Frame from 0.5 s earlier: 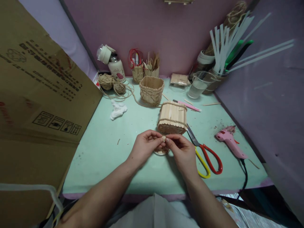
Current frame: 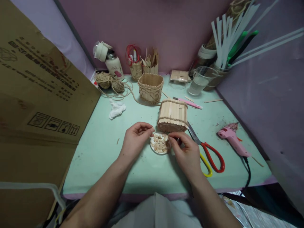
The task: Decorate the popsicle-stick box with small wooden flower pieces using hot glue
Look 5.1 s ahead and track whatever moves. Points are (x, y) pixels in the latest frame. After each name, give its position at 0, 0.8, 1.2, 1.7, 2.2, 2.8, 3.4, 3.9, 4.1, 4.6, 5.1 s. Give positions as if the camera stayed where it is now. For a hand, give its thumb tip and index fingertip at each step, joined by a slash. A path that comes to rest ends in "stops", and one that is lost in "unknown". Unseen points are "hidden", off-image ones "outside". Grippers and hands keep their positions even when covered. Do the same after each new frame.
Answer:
small wooden flower piece: (153, 130) (154, 130) (162, 137) (163, 137) (154, 129) (149, 127) (151, 129) (156, 131) (159, 137) (158, 135) (162, 137)
left hand: (156, 128)/(152, 128) (157, 130)/(153, 129) (166, 137)/(162, 136) (167, 137)/(163, 137) (158, 130)/(154, 129) (152, 126)/(148, 125) (153, 127)/(150, 126) (158, 132)/(156, 131) (158, 139)/(160, 139) (157, 136)/(159, 138) (160, 137)/(161, 140)
right hand: (171, 137)/(169, 138) (163, 135)/(163, 138) (165, 135)/(165, 138) (165, 136)/(166, 139) (167, 138)/(167, 140) (158, 138)/(155, 136) (164, 136)/(161, 137) (169, 138)/(167, 138) (170, 138)/(167, 139) (170, 138)/(166, 139) (166, 139)/(165, 140)

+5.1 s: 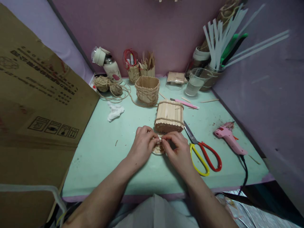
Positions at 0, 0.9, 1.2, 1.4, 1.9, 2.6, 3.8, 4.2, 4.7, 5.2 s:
small wooden flower piece: (159, 138) (156, 135) (152, 132) (152, 131) (151, 131) (158, 138) (159, 139) (159, 138) (150, 132) (157, 136)
left hand: (157, 138)/(158, 140) (158, 135)/(158, 137) (153, 131)/(153, 134) (152, 131)/(152, 133) (152, 131)/(152, 133) (161, 137)/(160, 139) (164, 137)/(161, 141) (162, 135)/(160, 138) (152, 129)/(151, 132) (159, 134)/(158, 137)
right hand: (163, 139)/(162, 141) (169, 139)/(166, 138) (168, 145)/(166, 146) (163, 147)/(162, 148) (158, 148)/(157, 151) (161, 137)/(162, 138) (162, 137)/(163, 138) (163, 137)/(164, 138) (156, 146)/(156, 149) (163, 137)/(164, 140)

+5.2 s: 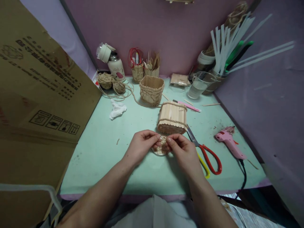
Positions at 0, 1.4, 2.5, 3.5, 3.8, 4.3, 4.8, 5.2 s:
small wooden flower piece: (161, 136) (164, 140) (154, 132) (157, 133) (154, 131) (153, 131) (154, 132) (160, 136)
left hand: (163, 135)/(161, 137) (168, 139)/(166, 142) (156, 129)/(154, 132) (159, 132)/(158, 134) (155, 129)/(154, 131) (154, 129)/(153, 130) (156, 130)/(155, 132) (161, 136)/(160, 138)
right hand: (167, 138)/(167, 140) (167, 138)/(168, 143) (164, 143)/(162, 146) (169, 139)/(167, 142) (164, 144)/(162, 146) (172, 141)/(170, 141) (169, 144)/(170, 148) (166, 140)/(166, 144)

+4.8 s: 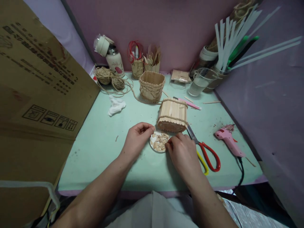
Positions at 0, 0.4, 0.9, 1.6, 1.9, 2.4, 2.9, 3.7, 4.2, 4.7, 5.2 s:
pink hot glue gun: (228, 139) (228, 139) (228, 139) (228, 139) (228, 139) (228, 139) (228, 139) (228, 139) (227, 135) (218, 143) (203, 155)
small wooden flower piece: (154, 129) (160, 133) (163, 136) (163, 137) (163, 137) (164, 138) (167, 139) (164, 137) stops
small wooden petal piece: hidden (166, 138) (166, 137) (165, 138) (166, 138) (166, 138) (168, 140) (178, 149) stops
left hand: (156, 127)/(155, 129) (161, 133)/(160, 135) (169, 136)/(163, 138) (167, 137)/(162, 137) (168, 136)/(164, 137) (168, 137)/(165, 137) (171, 138)/(168, 140) (168, 135)/(162, 136) (165, 133)/(161, 135) (165, 134)/(163, 136) (166, 136)/(164, 136)
right hand: (169, 141)/(169, 145) (166, 138)/(166, 141) (167, 135)/(167, 140) (167, 135)/(167, 141) (167, 135)/(167, 140) (168, 136)/(166, 141) (169, 136)/(168, 142) (216, 138)/(213, 135) (224, 137)/(229, 138) unknown

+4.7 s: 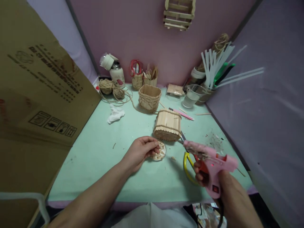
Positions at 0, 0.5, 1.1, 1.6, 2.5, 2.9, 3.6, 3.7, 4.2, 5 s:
pink hot glue gun: (209, 152) (194, 163) (193, 163) (193, 163) (193, 164) (201, 161) (211, 157) stops
small wooden petal piece: (173, 159) (173, 159) (173, 159) (173, 159) (173, 159) (173, 159) (173, 159) (173, 157) (170, 150) (160, 148)
left hand: (161, 141)/(159, 144) (161, 144)/(160, 144) (161, 144)/(160, 145) (162, 144)/(160, 145) (160, 142)/(159, 144) (158, 139)/(157, 141) (161, 143)/(159, 144) (161, 144)/(159, 145) (161, 146)/(157, 149) (158, 148)/(156, 150)

